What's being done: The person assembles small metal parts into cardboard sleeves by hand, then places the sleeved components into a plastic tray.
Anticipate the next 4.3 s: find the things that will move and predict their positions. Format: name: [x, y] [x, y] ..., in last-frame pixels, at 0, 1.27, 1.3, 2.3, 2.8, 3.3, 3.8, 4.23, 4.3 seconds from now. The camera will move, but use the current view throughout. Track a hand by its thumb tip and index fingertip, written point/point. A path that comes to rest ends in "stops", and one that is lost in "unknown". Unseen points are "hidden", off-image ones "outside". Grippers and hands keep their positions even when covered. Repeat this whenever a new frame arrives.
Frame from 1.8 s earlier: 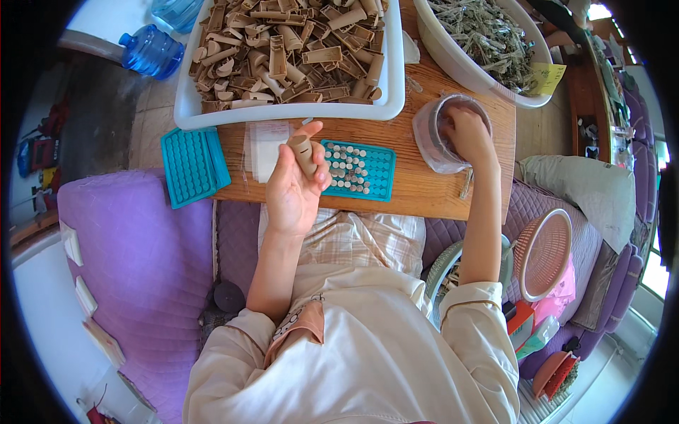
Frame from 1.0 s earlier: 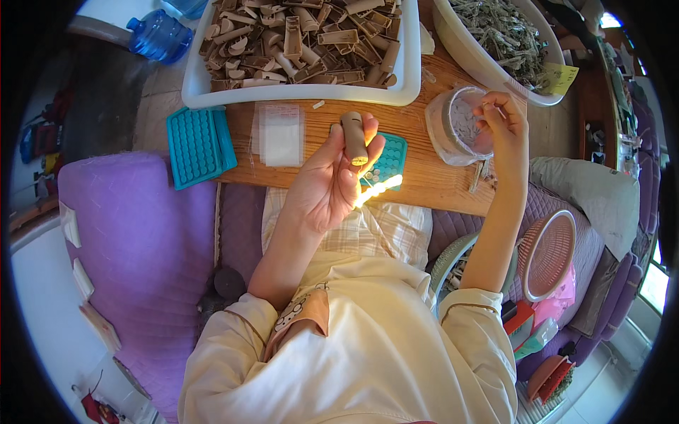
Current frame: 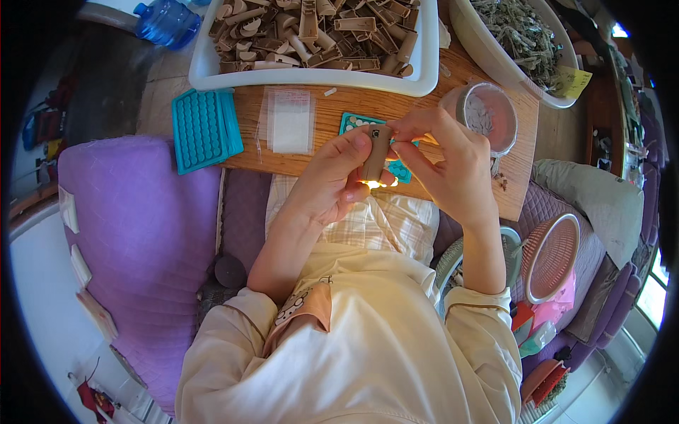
brown cork-shaped casing with LED wire: [376, 154] [384, 157] [383, 157] [430, 178] [418, 195] hidden hidden hidden hidden
left hand: [355, 131]/[389, 130] [375, 134]/[393, 123] [376, 134]/[393, 123] [419, 247]/[403, 178] [444, 207]/[445, 169] [396, 94]/[384, 79] [376, 41]/[382, 32] [376, 30]/[380, 22] [374, 27]/[377, 18]
right hand: [406, 144]/[410, 127] [408, 140]/[413, 132] [407, 140]/[412, 132] [467, 185]/[415, 159] [412, 202]/[400, 181] [507, 243]/[502, 241] [515, 203]/[514, 191] [553, 101]/[548, 93] [556, 80]/[553, 73]

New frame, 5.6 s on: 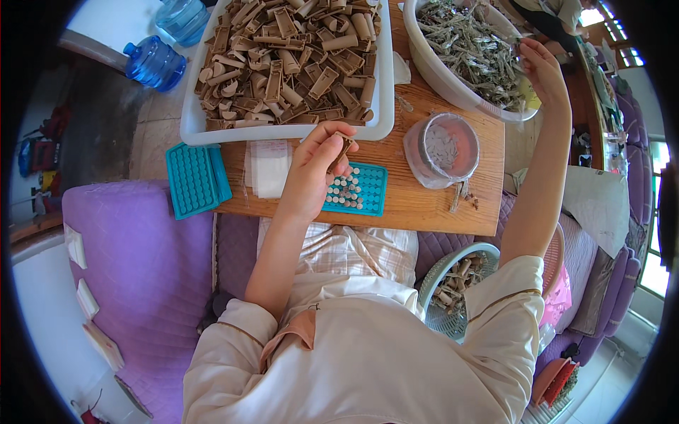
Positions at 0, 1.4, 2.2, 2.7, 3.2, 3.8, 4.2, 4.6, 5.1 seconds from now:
brown half-cylinder shell: [339, 153] [339, 160] [335, 159] [342, 162] [340, 194] [333, 186] [337, 183] [336, 185] [342, 189]
LED wire bundle with switch module: hidden hidden [527, 51] [456, 109] [356, 199] [335, 192] [338, 187] [336, 186] [342, 190]
left hand: [336, 136]/[352, 131] [335, 143]/[350, 141] [327, 144]/[345, 136] [338, 171]/[340, 134] [351, 220]/[343, 169] [331, 204]/[341, 160] [335, 195]/[342, 158] [329, 183]/[340, 159] [341, 188]/[346, 162]
right hand: [522, 46]/[520, 40] [466, 55]/[466, 44] [534, 33]/[525, 26] [456, 93]/[461, 82] [361, 207]/[371, 201] [351, 214]/[343, 201] [350, 205]/[347, 188] [349, 204]/[355, 189] [377, 205]/[391, 190]

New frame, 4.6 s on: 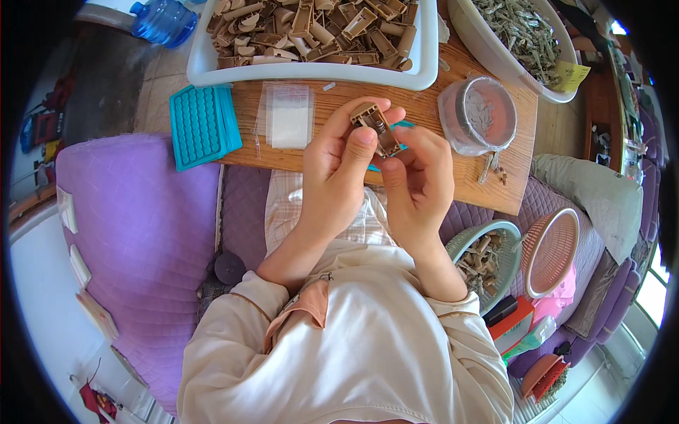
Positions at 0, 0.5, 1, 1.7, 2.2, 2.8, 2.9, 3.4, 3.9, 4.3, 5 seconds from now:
brown half-cylinder shell: [376, 130] [384, 135] [378, 128] [368, 138] [340, 147] [366, 156] [369, 156] [374, 167] [368, 168] [360, 171] [353, 176]
LED wire bundle with switch module: [376, 131] [384, 136] [379, 125] [369, 139] [340, 143] hidden hidden hidden hidden hidden hidden
left hand: [370, 125]/[382, 101] [386, 132]/[389, 105] [359, 117]/[385, 104] [368, 140]/[374, 120] [337, 140]/[340, 121] [366, 152]/[372, 133] [369, 153]/[377, 135] [377, 165]/[386, 148] [369, 163]/[382, 151] [359, 165]/[372, 155] [356, 169]/[368, 160]
right hand: [386, 156]/[397, 137] [419, 161]/[438, 144] [402, 157]/[414, 127] [387, 144]/[385, 119] [391, 146]/[392, 131] [374, 163]/[377, 156] [376, 163]/[379, 155] [387, 166]/[392, 158] [397, 161]/[404, 149] [392, 158]/[394, 146] [391, 169]/[399, 155]

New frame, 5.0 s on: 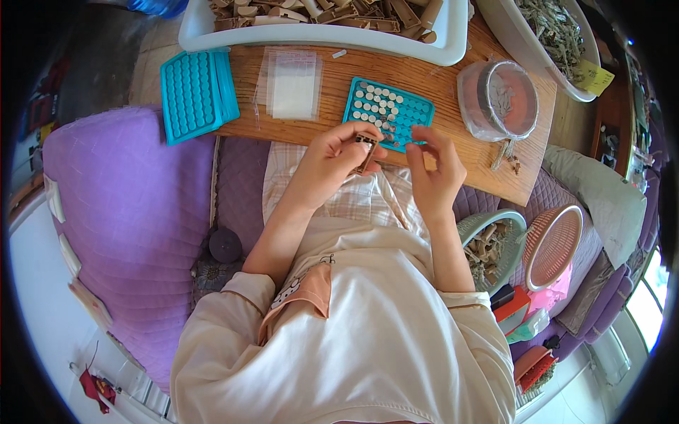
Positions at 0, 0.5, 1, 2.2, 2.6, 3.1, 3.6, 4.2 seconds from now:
brown half-cylinder shell: [364, 153] [367, 154] [378, 156] [347, 109] [376, 108] [392, 119] [401, 123] [392, 145]
brown half-cylinder cover shell: hidden hidden hidden [426, 16] [417, 108] [411, 120] [417, 127] [405, 145]
silver button battery: hidden [403, 143] [382, 159] hidden hidden hidden hidden hidden
left hand: [367, 145]/[381, 136] [368, 151]/[383, 139] [378, 165]/[385, 148] [342, 102]/[351, 79] [366, 104]/[371, 69] [400, 141]/[396, 97] [408, 149]/[403, 98] [426, 171]/[413, 126]
right hand: [405, 147]/[415, 134] [403, 150]/[412, 140] [396, 163]/[396, 154] [410, 40]/[436, 34] [415, 134]/[434, 112] [408, 146]/[423, 120] [413, 148]/[427, 129] [381, 156]/[384, 135]

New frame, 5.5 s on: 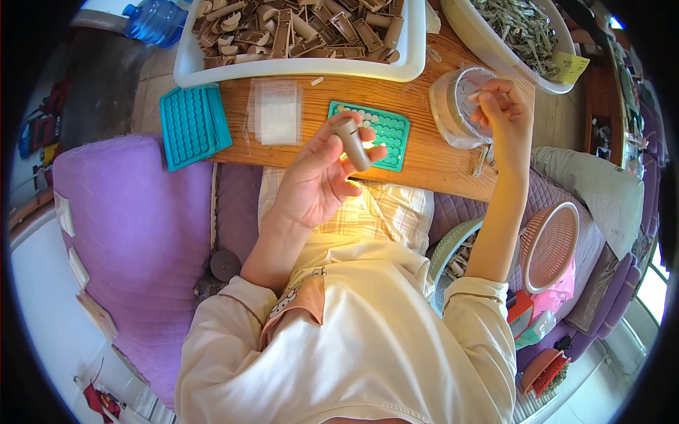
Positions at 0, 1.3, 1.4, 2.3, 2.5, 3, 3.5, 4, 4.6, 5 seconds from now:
brown half-cylinder shell: [351, 145] [360, 157] [361, 157] [371, 161] [392, 179] hidden hidden hidden hidden hidden
brown half-cylinder cover shell: [358, 145] [367, 157] [367, 157] [377, 162] [398, 182] hidden hidden hidden hidden hidden
brown half-cylinder shell: hidden hidden hidden hidden hidden hidden hidden [364, 34] [355, 66] [362, 81]
LED wire bundle with switch module: hidden hidden hidden hidden hidden hidden hidden hidden [552, 29] [568, 26]
small white plastic tab: [474, 96] [381, 140] [381, 140] [383, 147] hidden hidden hidden hidden hidden hidden
left hand: [331, 136]/[356, 117] [344, 136]/[373, 137] [345, 137]/[374, 137] [368, 145]/[385, 145] [396, 161]/[413, 167] [408, 108]/[408, 87] outside [389, 37]/[384, 26] [375, 69]/[377, 64] [395, 89]/[386, 63]
right hand: [480, 96]/[479, 92] [393, 140]/[390, 133] [394, 140]/[391, 133] [394, 150]/[394, 144] [411, 172]/[408, 157] [509, 269]/[507, 248] [535, 115]/[532, 105] [532, 30]/[526, 20] [553, 21]/[555, 16] [561, 12]/outside

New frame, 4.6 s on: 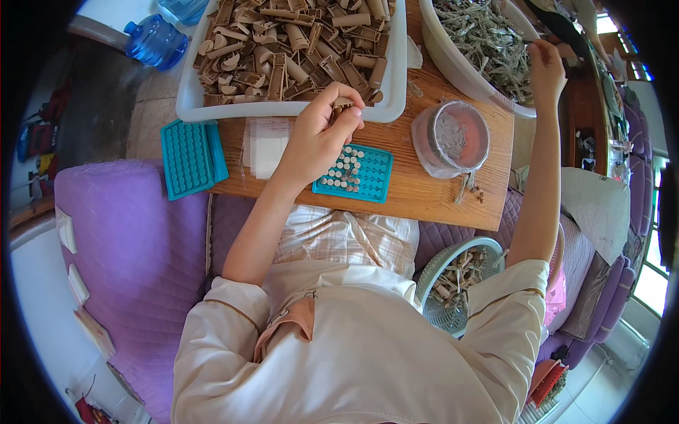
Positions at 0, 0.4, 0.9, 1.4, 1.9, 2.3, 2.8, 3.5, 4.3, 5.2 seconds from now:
brown half-cylinder shell: [342, 109] [347, 127] [324, 169] [324, 175] [338, 176] [341, 188] [332, 182] [321, 176] [322, 199] [324, 204]
LED wire bundle with switch module: [529, 53] [541, 53] [373, 171] [372, 176] [375, 178] [353, 196] [331, 186] [322, 174] [323, 199] [324, 199]
left hand: [359, 112]/[362, 107] [376, 134]/[369, 108] [367, 177]/[365, 152] [366, 184]/[358, 161] [320, 176]/[341, 148] [343, 209]/[341, 162] [335, 198]/[337, 151] [309, 170]/[323, 147] [316, 194]/[327, 180] [324, 204]/[327, 180]
right hand: [531, 45]/[532, 40] [535, 40]/[533, 25] [383, 170]/[384, 152] [374, 179]/[382, 160] [370, 187]/[382, 177] [355, 202]/[365, 197] [352, 207]/[351, 199] [350, 202]/[354, 166] [355, 180]/[354, 158] [347, 191]/[353, 178]

